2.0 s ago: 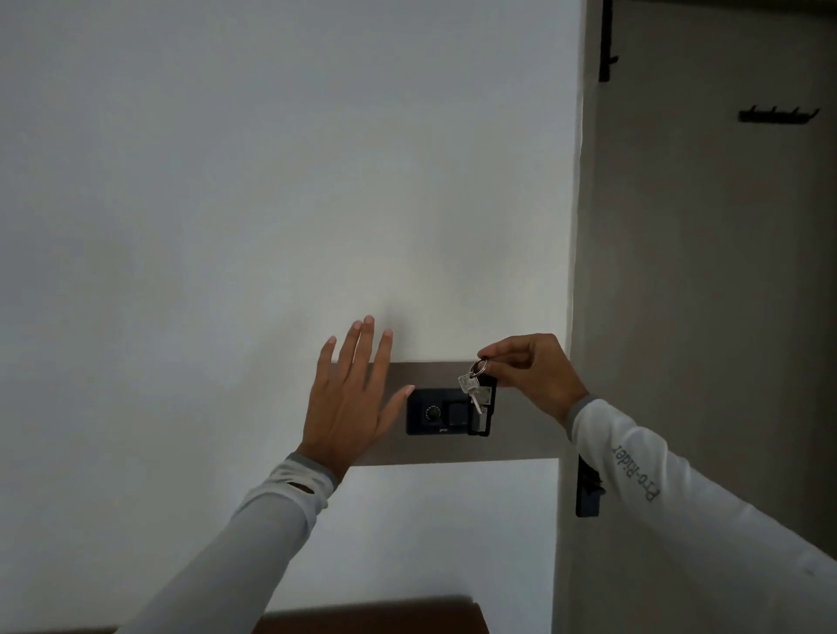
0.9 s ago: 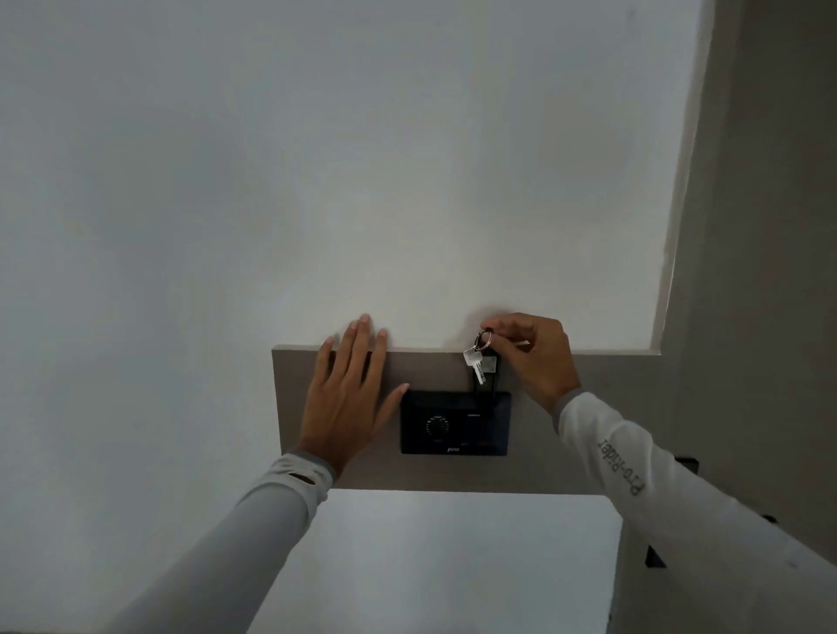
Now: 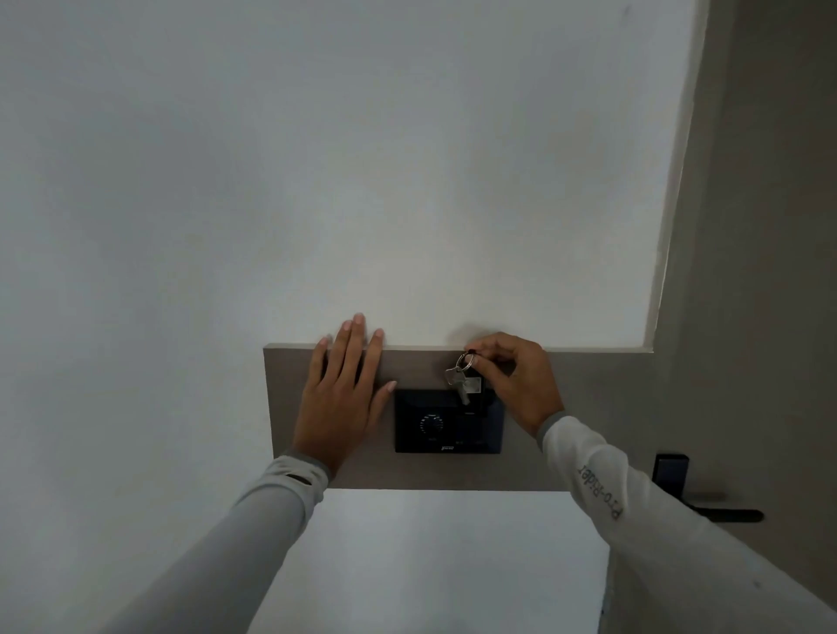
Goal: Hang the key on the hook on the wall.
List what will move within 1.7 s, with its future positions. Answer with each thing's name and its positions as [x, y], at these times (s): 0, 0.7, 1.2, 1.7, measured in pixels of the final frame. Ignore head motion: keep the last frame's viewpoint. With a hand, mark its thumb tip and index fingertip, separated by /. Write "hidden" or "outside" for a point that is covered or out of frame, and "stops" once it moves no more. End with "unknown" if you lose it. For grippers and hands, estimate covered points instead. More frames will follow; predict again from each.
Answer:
silver keys with black fob: [468, 384] [463, 393] [463, 392] [461, 403]
right hand: [470, 359]/[467, 352] [475, 377]/[466, 358] [464, 362]/[471, 368] [460, 377]/[475, 349]

